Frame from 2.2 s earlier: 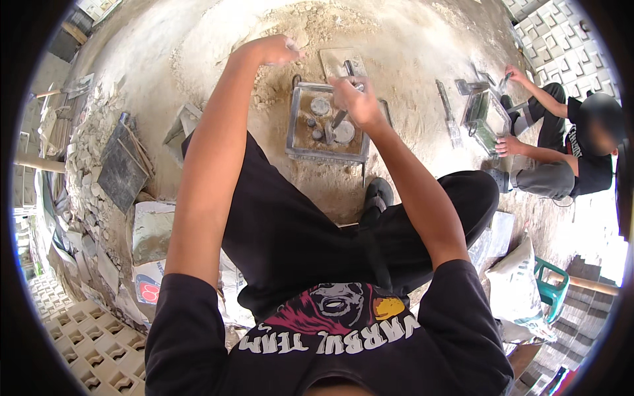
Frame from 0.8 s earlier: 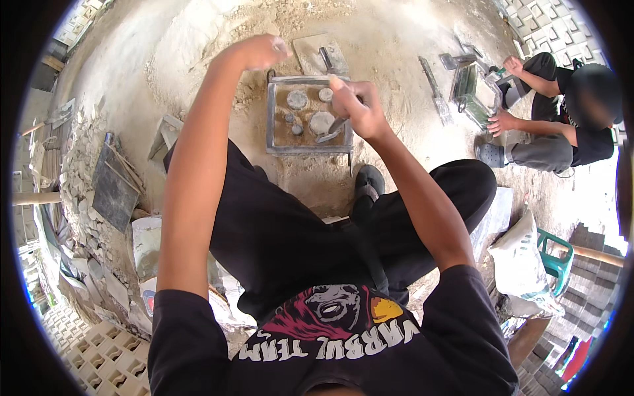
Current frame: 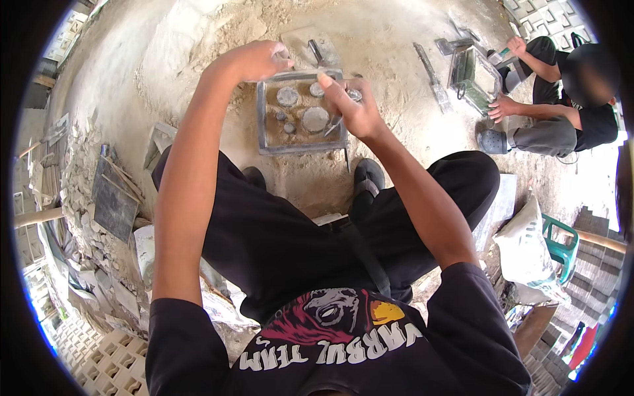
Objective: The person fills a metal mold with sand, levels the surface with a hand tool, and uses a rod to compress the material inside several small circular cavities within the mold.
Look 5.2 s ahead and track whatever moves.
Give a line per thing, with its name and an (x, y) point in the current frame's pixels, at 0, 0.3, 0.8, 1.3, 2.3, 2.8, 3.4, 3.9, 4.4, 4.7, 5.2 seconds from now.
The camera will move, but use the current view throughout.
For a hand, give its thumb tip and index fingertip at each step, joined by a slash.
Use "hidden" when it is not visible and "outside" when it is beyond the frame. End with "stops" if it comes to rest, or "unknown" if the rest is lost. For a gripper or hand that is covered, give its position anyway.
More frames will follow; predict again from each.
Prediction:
metal tamping rod with flat head: (342, 115) (338, 116) (330, 118) (338, 120) (277, 109) (259, 97) (250, 99) (247, 119) (275, 114) (291, 120) (300, 126)
left hand: (290, 64)/(282, 57) (288, 62)/(278, 54) (268, 61)/(259, 56) (283, 53)/(272, 49) (228, 55)/(224, 51) (208, 66)/(204, 65) (220, 55)/(209, 55) (221, 58)/(211, 57) (223, 54)/(216, 54) (224, 58)/(217, 56) (231, 48)/(225, 45)
right hand: (323, 77)/(337, 109) (316, 84)/(314, 104) (320, 76)/(329, 109) (343, 77)/(345, 114) (249, 99)/(270, 118) (229, 86)/(255, 106) (224, 96)/(241, 113) (217, 127)/(245, 137) (251, 108)/(261, 116) (270, 126)/(274, 126) (312, 70)/(318, 110)

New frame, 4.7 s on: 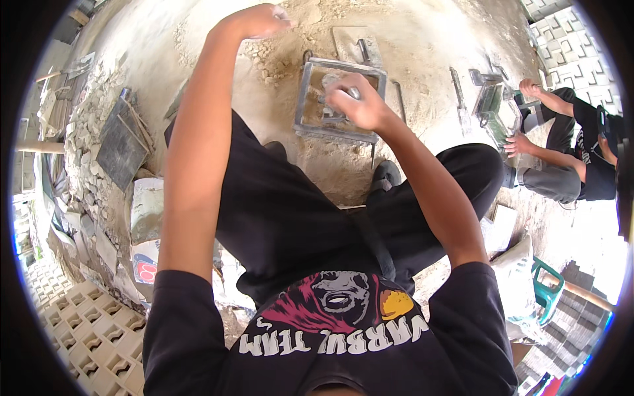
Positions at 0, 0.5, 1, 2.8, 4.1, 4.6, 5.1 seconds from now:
metal tamping rod with flat head: (346, 98) (357, 104) (368, 70) (349, 77) (319, 71) (324, 61) (316, 70)
left hand: (294, 25)/(283, 24) (305, 18)/(294, 15) (314, 18)/(301, 11) (321, 29)/(307, 21) (298, 22)/(289, 20) (288, 23)/(276, 19) (279, 18)/(266, 18)
right hand: (325, 97)/(326, 100) (381, 58)/(377, 94) (390, 13)/(382, 45) (356, 24)/(353, 50) (293, 64)/(300, 74) (304, 51)/(305, 64) (292, 57)/(300, 76)

